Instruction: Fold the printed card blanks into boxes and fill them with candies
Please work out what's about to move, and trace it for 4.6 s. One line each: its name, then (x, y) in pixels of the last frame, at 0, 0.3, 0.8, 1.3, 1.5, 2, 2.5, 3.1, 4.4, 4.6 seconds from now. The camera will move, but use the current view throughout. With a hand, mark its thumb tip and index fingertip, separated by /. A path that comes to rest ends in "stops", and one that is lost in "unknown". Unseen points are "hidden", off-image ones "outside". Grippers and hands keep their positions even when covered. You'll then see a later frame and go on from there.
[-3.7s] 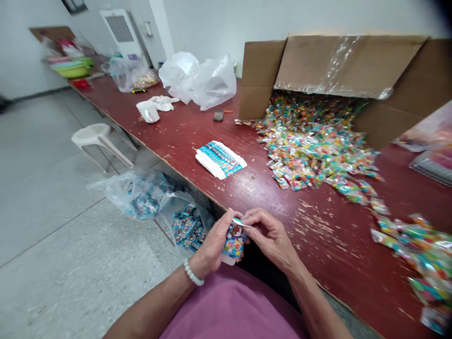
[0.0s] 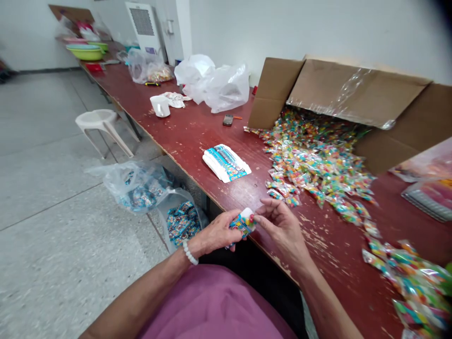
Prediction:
blue printed candy box: (242, 224) (243, 228) (234, 233) (231, 234) (231, 232) (224, 243) (180, 198) hidden hidden hidden
blue printed candy box: (228, 162) (228, 162) (228, 162) (228, 162) (228, 162) (228, 162) (228, 162) (230, 161) (250, 225) (257, 222)
left hand: (242, 237)/(251, 228) (247, 239)/(250, 236) (242, 215)/(247, 219) (233, 205)/(245, 214) (228, 204)/(248, 216) (226, 224)/(236, 222) (185, 195)/(185, 190) (236, 178)/(228, 170) (268, 238)/(262, 240) (261, 234)/(257, 226)
right hand: (255, 216)/(260, 202) (244, 225)/(249, 205) (243, 218)/(240, 211) (237, 219)/(236, 218) (236, 217)/(236, 220) (223, 245)/(225, 230) (235, 231)/(235, 219) (241, 227)/(237, 222) (255, 222)/(246, 220) (262, 219)/(253, 210)

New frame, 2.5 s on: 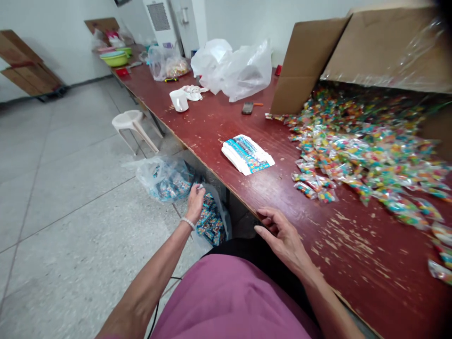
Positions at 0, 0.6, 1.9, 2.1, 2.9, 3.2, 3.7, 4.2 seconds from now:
blue printed candy box: (249, 153) (249, 153) (272, 220) (280, 218) (276, 226) (275, 235) (265, 239) (270, 234)
left hand: (205, 188)/(204, 182) (257, 169)/(249, 162) (296, 237)/(288, 237) (288, 231)/(283, 222) (281, 228)/(273, 199) (281, 230)/(279, 216) (269, 209)/(282, 223) (274, 209)/(287, 234)
right hand: (258, 226)/(257, 213) (264, 222)/(259, 216) (281, 218)/(270, 215) (289, 215)/(278, 204) (294, 216)/(293, 208) (292, 219)/(288, 219) (287, 222)/(282, 225) (285, 214)/(281, 218)

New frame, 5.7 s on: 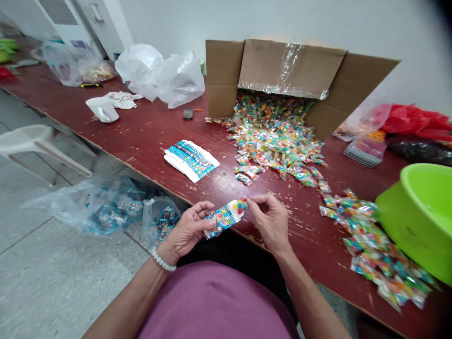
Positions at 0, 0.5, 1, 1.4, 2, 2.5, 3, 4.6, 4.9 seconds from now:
blue printed candy box: (222, 219) (227, 224) (221, 232) (222, 233) (217, 235) (163, 220) hidden hidden hidden
blue printed candy box: (193, 159) (193, 159) (193, 159) (193, 159) (193, 159) (193, 159) (192, 160) (222, 222) (223, 225)
left hand: (219, 223)/(213, 208) (231, 229)/(233, 216) (223, 209)/(235, 220) (219, 206)/(235, 224) (221, 209)/(233, 225) (155, 207)/(166, 209) (199, 177)/(192, 166) (239, 229)/(236, 232) (226, 219)/(216, 199)
right hand: (248, 199)/(249, 203) (242, 209)/(237, 205) (234, 216)/(229, 214) (227, 221)/(229, 221) (225, 222)/(224, 223) (229, 223)/(232, 206) (231, 224)/(229, 218) (227, 213)/(220, 207) (230, 210)/(234, 193)

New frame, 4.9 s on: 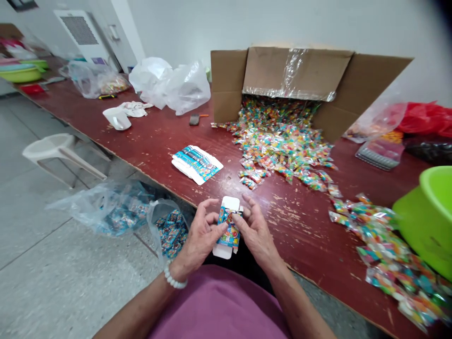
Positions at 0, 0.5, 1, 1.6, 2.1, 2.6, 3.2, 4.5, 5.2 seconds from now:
blue printed candy box: (227, 229) (226, 235) (219, 238) (222, 238) (223, 237) (220, 236) (210, 211) (222, 235) (222, 235)
left hand: (230, 223)/(221, 203) (231, 225)/(232, 215) (219, 210)/(235, 226) (226, 217)/(239, 213) (226, 214)/(242, 219) (226, 211)/(233, 207) (215, 203)/(210, 193) (228, 216)/(235, 220) (218, 205)/(238, 214)
right hand: (234, 214)/(239, 197) (238, 213)/(238, 208) (233, 220)/(230, 224) (231, 219)/(233, 223) (233, 221)/(231, 221) (230, 219)/(222, 215) (250, 191)/(251, 192) (231, 224)/(229, 216) (228, 219)/(229, 225)

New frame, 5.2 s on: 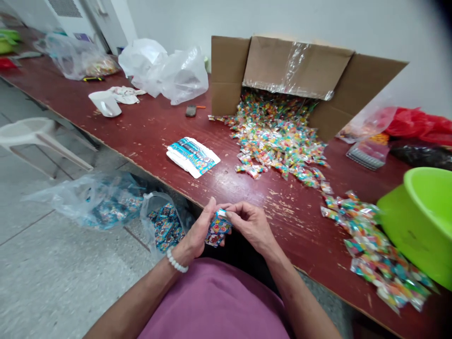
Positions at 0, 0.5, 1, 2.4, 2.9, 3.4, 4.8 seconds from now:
blue printed candy box: (219, 228) (196, 218) hidden hidden hidden hidden hidden
blue printed candy box: (194, 155) (194, 155) (194, 155) (227, 250) (219, 225) (226, 221) (218, 230)
left hand: (216, 198)/(235, 208) (198, 209)/(202, 201) (167, 172)/(168, 163) (240, 259)/(243, 263) (234, 243)/(228, 239) (226, 224)/(222, 214) (219, 205)/(231, 227)
right hand: (226, 212)/(226, 218) (226, 224)/(223, 214) (229, 221)/(227, 217) (231, 233)/(230, 227) (211, 230)/(214, 212) (229, 210)/(224, 202) (226, 212)/(226, 213)

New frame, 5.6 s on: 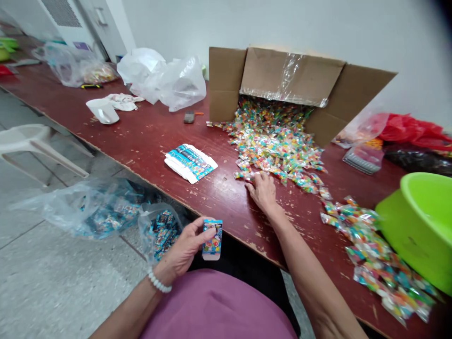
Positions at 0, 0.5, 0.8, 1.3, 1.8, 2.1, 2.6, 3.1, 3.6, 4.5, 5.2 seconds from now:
blue printed candy box: (212, 238) (210, 210) (216, 219) (226, 238) (217, 234) (216, 235) (215, 233) (202, 238) hidden hidden hidden
clear packet of colorful candies: (244, 175) (256, 203) (241, 206) (223, 220) hidden hidden hidden hidden hidden hidden hidden
left hand: (217, 228)/(216, 225) (207, 211)/(201, 199) (212, 225)/(210, 213) (230, 255)/(234, 228) (217, 212)/(231, 223) (217, 209)/(231, 221) (214, 209)/(228, 227) (208, 216)/(217, 221) (160, 216)/(163, 213) (205, 175)/(194, 167) (204, 177)/(198, 174)
right hand: (249, 182)/(250, 178) (254, 208)/(257, 203) (238, 200)/(244, 197) (228, 207)/(229, 213) (225, 220)/(222, 211) (226, 219)/(222, 222) (221, 219)/(224, 221) (211, 235)/(206, 223) (224, 221)/(226, 209) (227, 217)/(227, 212) (231, 214)/(231, 205)

